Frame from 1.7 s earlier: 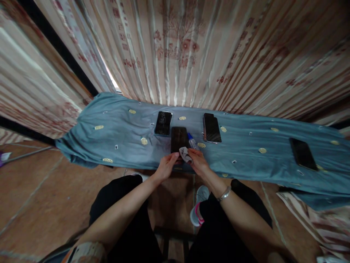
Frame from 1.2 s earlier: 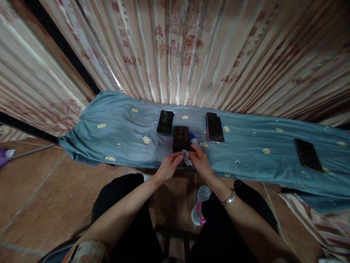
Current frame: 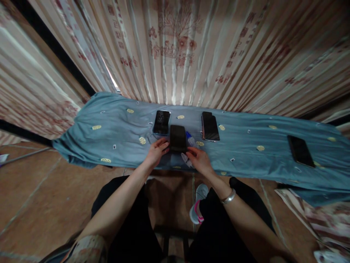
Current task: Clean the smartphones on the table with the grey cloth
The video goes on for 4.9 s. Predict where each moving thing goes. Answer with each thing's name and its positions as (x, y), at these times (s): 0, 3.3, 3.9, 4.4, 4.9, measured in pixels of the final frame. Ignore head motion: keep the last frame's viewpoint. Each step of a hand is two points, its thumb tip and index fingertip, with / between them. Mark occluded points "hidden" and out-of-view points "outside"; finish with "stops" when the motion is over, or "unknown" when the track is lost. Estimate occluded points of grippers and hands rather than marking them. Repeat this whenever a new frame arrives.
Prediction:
grey cloth: (186, 159) (182, 165) (189, 160) (193, 153) (201, 168)
black smartphone: (178, 139) (166, 143) (175, 153) (180, 156) (186, 143)
left hand: (169, 143)/(167, 140) (159, 135)/(156, 134) (172, 142)/(172, 142) (178, 146)/(178, 144) (176, 134)/(177, 135)
right hand: (186, 153)/(184, 149) (175, 155)/(172, 153) (182, 147)/(187, 154) (189, 141)/(187, 142) (196, 155)/(192, 153)

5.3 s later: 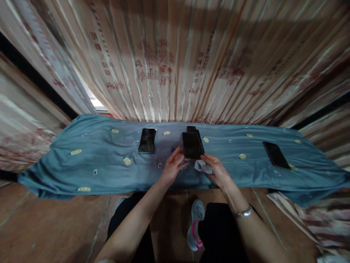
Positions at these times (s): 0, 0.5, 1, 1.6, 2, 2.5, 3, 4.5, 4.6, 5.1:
grey cloth: (203, 167) (204, 158) (204, 159) (209, 158) (206, 155) (177, 155) (157, 161) (144, 167) stops
left hand: (183, 155)/(180, 148) (193, 155)/(190, 148) unknown
right hand: (198, 157)/(200, 158) (201, 149)/(202, 152) (200, 150)/(201, 152) (206, 148)/(207, 148) (206, 142)/(203, 145) (179, 154)/(179, 148) (160, 160)/(162, 157) (141, 160)/(143, 162) (141, 161)/(146, 165) (169, 152)/(168, 151)

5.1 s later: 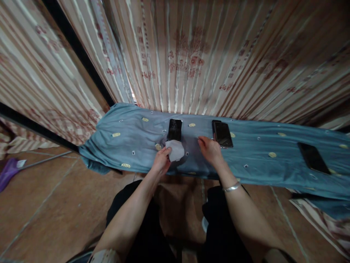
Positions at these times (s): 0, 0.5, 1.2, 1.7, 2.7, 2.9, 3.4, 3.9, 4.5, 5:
grey cloth: (175, 150) (180, 151) (184, 143) (188, 147) (189, 145) (189, 146) (191, 146) (195, 145) (196, 144) (203, 135)
smartphone with blue-purple gradient back: (174, 130) (174, 130) (174, 130) (174, 130) (174, 130) (174, 130) (174, 130) (175, 130) (173, 131) (179, 135)
left hand: (174, 147)/(174, 145) (179, 148)/(180, 146) (184, 141)/(185, 141) (187, 144)/(189, 143) (184, 138)/(188, 139) (185, 138)/(189, 139) (189, 143)/(192, 143) (183, 140)/(168, 127) (176, 141)/(165, 127) (182, 148)/(168, 129)
right hand: (196, 141)/(194, 141) (195, 145)/(195, 144) (192, 144)/(188, 139) (192, 151)/(187, 142) (196, 141)/(191, 142) (194, 142)/(191, 142) (192, 143)/(191, 143) (198, 142)/(196, 142) (200, 140)/(199, 140) (206, 134)/(205, 134)

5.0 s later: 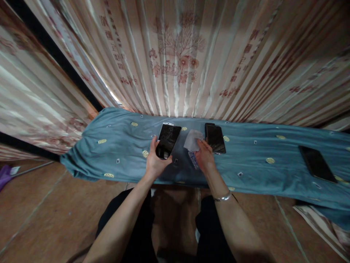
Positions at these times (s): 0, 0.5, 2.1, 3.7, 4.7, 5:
grey cloth: (193, 141) (192, 138) (194, 142) hidden (172, 175) (178, 166)
smartphone with blue-purple gradient back: (167, 142) (179, 148) (183, 150) (170, 152) (162, 147) (159, 149)
left hand: (170, 156)/(156, 135) (180, 161)/(171, 146) (180, 166)/(175, 149) (174, 152)/(173, 147) (172, 153)/(163, 145) (166, 147)/(162, 145)
right hand: (196, 140)/(196, 139) (191, 137)/(188, 140) (198, 131)/(192, 133) (168, 160)/(164, 155) (167, 165)/(167, 169) (176, 163)/(175, 163)

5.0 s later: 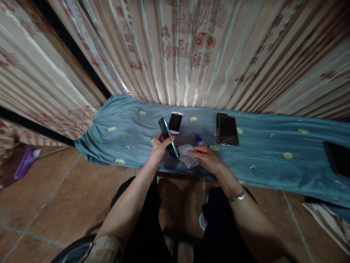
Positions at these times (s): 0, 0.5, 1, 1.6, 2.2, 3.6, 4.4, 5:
grey cloth: (188, 156) (189, 136) (176, 144) (196, 140) (182, 136) (180, 136) (175, 142) (183, 136)
smartphone with blue-purple gradient back: (168, 137) (184, 147) (174, 138) (177, 144) (185, 157) (182, 157) (174, 153) (182, 157)
left hand: (176, 137)/(171, 134) (186, 140)/(186, 144) (176, 134)/(179, 142) (171, 131)/(180, 139) (184, 140)/(188, 138) (178, 142)/(186, 142) (172, 139)/(176, 141) (183, 148)/(184, 150)
right hand: (186, 152)/(184, 153) (187, 143)/(181, 138) (181, 158)/(172, 146) (194, 146)/(187, 139) (181, 150)/(182, 131) (180, 148)/(179, 132) (173, 161)/(172, 139) (179, 156)/(180, 133)

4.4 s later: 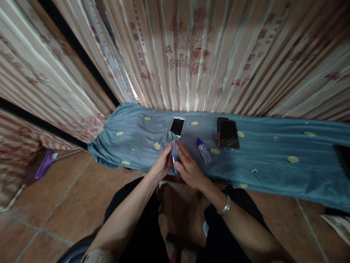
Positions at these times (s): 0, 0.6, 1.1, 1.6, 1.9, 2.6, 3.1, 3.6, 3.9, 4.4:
grey cloth: (175, 145) (183, 139) (178, 140) (170, 149) (169, 157) (180, 145) (187, 143) (188, 142) (185, 146) (182, 151)
smartphone with blue-purple gradient back: (174, 155) (182, 159) (181, 158) (172, 149) (168, 147) (180, 156) (186, 160) (185, 156) (183, 153) (176, 150)
left hand: (173, 142)/(177, 144) (183, 151)/(184, 152) (180, 148)/(182, 151) (169, 139)/(173, 147) (161, 134)/(169, 141) (179, 144)/(181, 150) (188, 150)/(186, 158) (184, 145)/(187, 148) (179, 143)/(184, 145) (173, 140)/(179, 143)
right hand: (173, 163)/(172, 142) (179, 157)/(180, 137) (178, 161)/(179, 139) (174, 172)/(172, 148) (173, 184)/(173, 155) (179, 164)/(180, 143) (184, 154)/(185, 136) (189, 149)/(185, 137) (186, 152)/(180, 142) (182, 159)/(175, 149)

